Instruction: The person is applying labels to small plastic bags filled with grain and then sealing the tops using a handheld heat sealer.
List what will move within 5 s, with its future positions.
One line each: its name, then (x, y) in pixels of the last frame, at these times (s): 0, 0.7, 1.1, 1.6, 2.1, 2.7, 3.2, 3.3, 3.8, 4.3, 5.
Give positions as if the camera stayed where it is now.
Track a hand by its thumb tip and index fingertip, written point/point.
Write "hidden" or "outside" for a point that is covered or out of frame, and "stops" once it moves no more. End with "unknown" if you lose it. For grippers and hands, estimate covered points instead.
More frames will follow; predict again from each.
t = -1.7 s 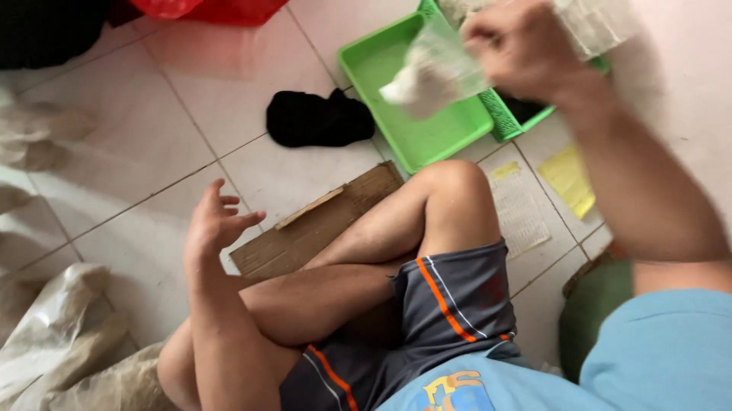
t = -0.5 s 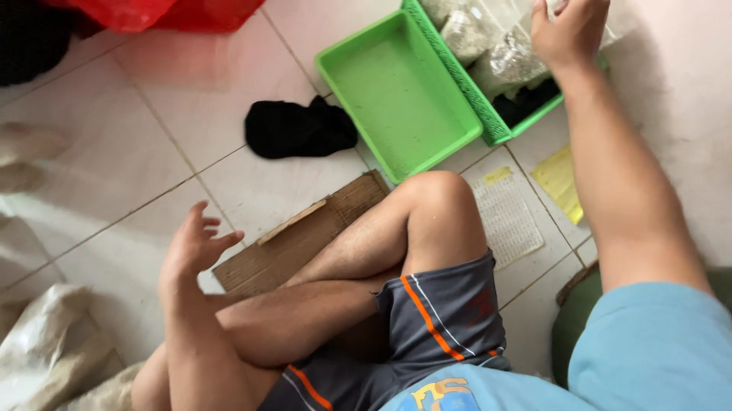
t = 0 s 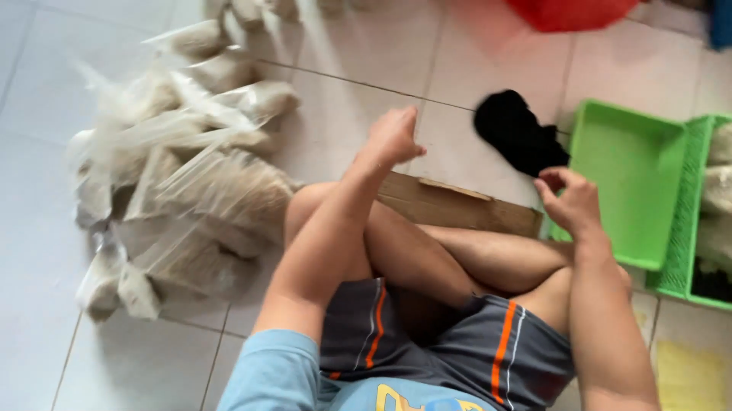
small clear zip bag of grain: (262, 103) (262, 103) (263, 104) (341, 97) (505, 168) (518, 144) (530, 135) (528, 134) (531, 130) (520, 134) (510, 123)
black cloth: (518, 135) (518, 135) (518, 135) (518, 135) (518, 135) (518, 135) (518, 135) (518, 135) (536, 134) (620, 148) (571, 151)
left hand: (414, 150)/(403, 121) (259, 116)/(244, 98) (234, 108)/(239, 109) (318, 70)/(330, 75) (484, 149)/(484, 150) (476, 135)/(473, 131) (487, 145)/(486, 143) (487, 145)/(487, 143) (483, 140)/(484, 140) (492, 140)/(492, 131) (499, 136)/(490, 132)
right hand: (539, 185)/(541, 178) (525, 194)/(530, 190) (528, 196)/(534, 191) (525, 191)/(530, 180) (500, 160)/(504, 149) (536, 143)/(533, 142) (522, 147)/(520, 134) (527, 146)/(523, 130) (547, 172)/(565, 148) (656, 133)/(655, 124) (604, 133)/(601, 125)

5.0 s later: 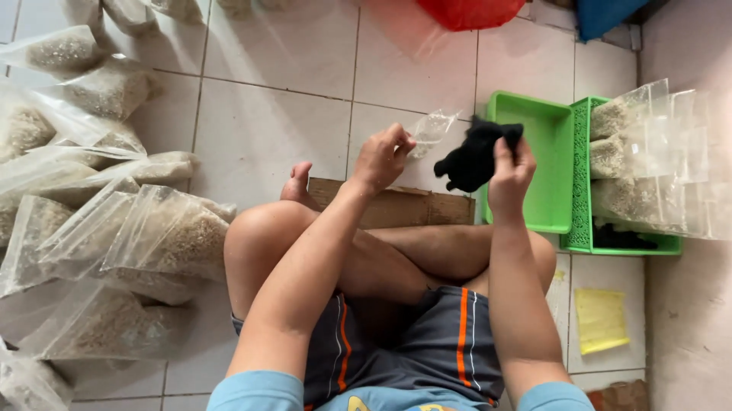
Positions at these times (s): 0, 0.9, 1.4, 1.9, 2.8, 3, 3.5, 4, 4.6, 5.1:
small clear zip bag of grain: (426, 135) (417, 152) (412, 164) (410, 165) (410, 163) (411, 161) (414, 158) (413, 159) (432, 156) (432, 159)
black cloth: (475, 155) (450, 159) (437, 161) (443, 156) (440, 160) (439, 157) (437, 156) (436, 159) (453, 145) (457, 139)
left hand: (414, 145)/(405, 143) (417, 140)/(417, 143) (419, 138)/(418, 139) (420, 136)/(417, 137) (420, 136)/(425, 129) (422, 137)/(428, 121) (415, 130)/(420, 131) (417, 128)/(423, 125) (431, 184)/(426, 115) (422, 187)/(427, 108)
right hand: (503, 140)/(499, 133) (434, 153)/(443, 159) (423, 167)/(445, 161) (434, 171)/(442, 160) (432, 147)/(433, 144) (435, 145)/(429, 139) (430, 182)/(440, 166) (427, 180)/(450, 173) (468, 181)/(459, 170) (486, 171)/(461, 163)

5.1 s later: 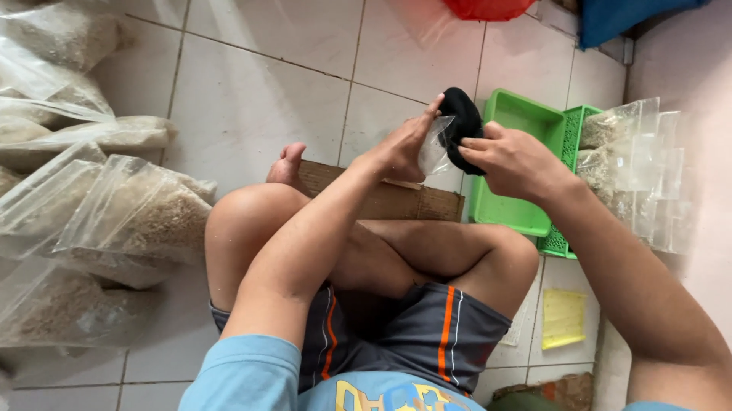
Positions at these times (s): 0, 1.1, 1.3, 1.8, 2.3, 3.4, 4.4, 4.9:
small clear zip bag of grain: (433, 146) (433, 141) (433, 140) (433, 145) (439, 146) (423, 151) (401, 156) (441, 159)
black cloth: (462, 129) (449, 136) (449, 138) (451, 140) (513, 146) (446, 130) (450, 174) (468, 174)
left hand: (419, 174)/(436, 93) (428, 174)/(436, 86) (428, 172)/(433, 85) (426, 174)/(439, 86) (410, 173)/(443, 89) (406, 168)/(435, 86) (439, 171)/(443, 106) (429, 168)/(442, 155)
right hand: (491, 164)/(467, 154) (441, 183)/(447, 177) (439, 182)/(446, 175) (437, 184)/(442, 175) (555, 143)/(545, 127) (447, 156)/(444, 157) (446, 176)/(456, 166) (470, 193)/(469, 174)

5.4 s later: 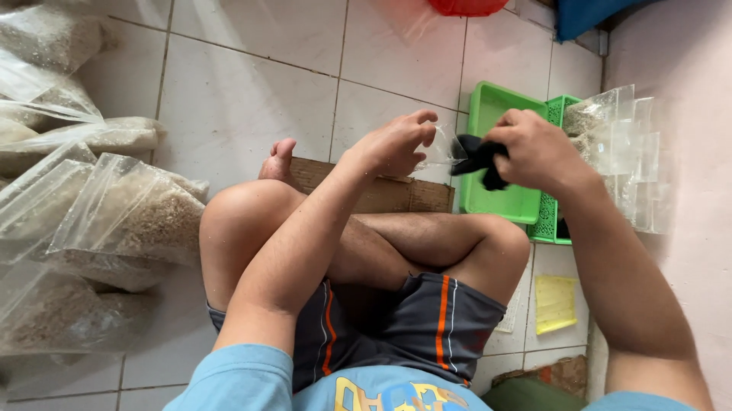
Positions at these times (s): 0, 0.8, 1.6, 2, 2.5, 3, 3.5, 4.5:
small clear zip bag of grain: (435, 151) (434, 146) (426, 138) (423, 134) (415, 137) (413, 130) (406, 126) (413, 111)
black cloth: (480, 159) (497, 149) (439, 139) (465, 118) (443, 166) (429, 159) (414, 163) (421, 127)
left hand: (420, 157)/(426, 145) (407, 158)/(426, 136) (403, 156)/(425, 126) (404, 124)/(414, 104) (396, 122)/(404, 97) (393, 125)/(390, 102) (397, 162)/(405, 91) (426, 113)/(408, 101)
right hand: (501, 154)/(491, 142) (519, 145)/(505, 128) (447, 139)/(450, 127) (474, 109)/(476, 92) (431, 164)/(445, 136) (436, 126)/(437, 128) (434, 160)/(440, 135) (422, 149)/(416, 112)

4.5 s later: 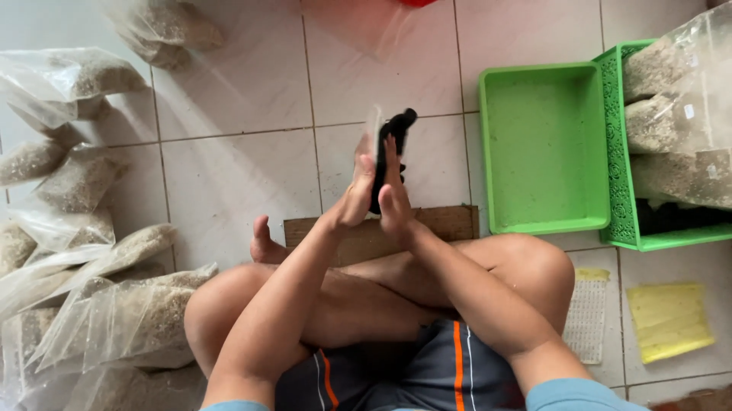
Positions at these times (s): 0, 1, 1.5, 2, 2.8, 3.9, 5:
small clear zip bag of grain: (371, 143) (374, 139) (376, 136) (373, 150) (361, 160) (324, 140) (311, 144)
black cloth: (390, 152) (393, 145) (395, 146) (390, 151) (380, 186) (384, 167) (380, 177)
left hand: (370, 150)/(369, 129) (367, 154)/(389, 137) (364, 153)/(385, 136) (345, 133)/(386, 137) (323, 125)/(378, 137) (359, 149)/(274, 125) (294, 161)/(289, 84)
right hand: (387, 182)/(384, 134) (391, 163)/(395, 115) (386, 156)/(394, 117) (416, 141)/(383, 140) (399, 143)/(373, 143) (379, 158)/(387, 140) (371, 180)/(382, 169)

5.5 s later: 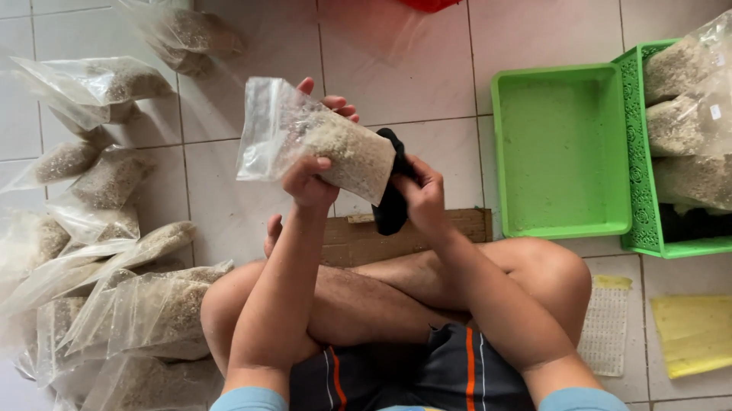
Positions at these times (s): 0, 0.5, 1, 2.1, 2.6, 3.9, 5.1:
small clear zip bag of grain: (326, 144) (357, 156) (366, 146) (369, 163) (370, 177) (361, 180) (365, 191)
black cloth: (393, 183) (405, 195) (401, 153) (390, 177) (394, 181) (397, 184) (380, 160)
left hand: (323, 169)/(304, 81) (352, 206)/(372, 99) (392, 194)/(370, 97) (338, 139)/(358, 113) (364, 139)/(365, 116) (307, 141)/(348, 114) (353, 121)/(360, 109)
right hand: (392, 176)/(389, 162) (413, 154)/(398, 158) (433, 177)/(415, 130) (397, 159)/(389, 139) (401, 148)/(375, 140) (374, 172)/(376, 160) (370, 152)/(352, 150)

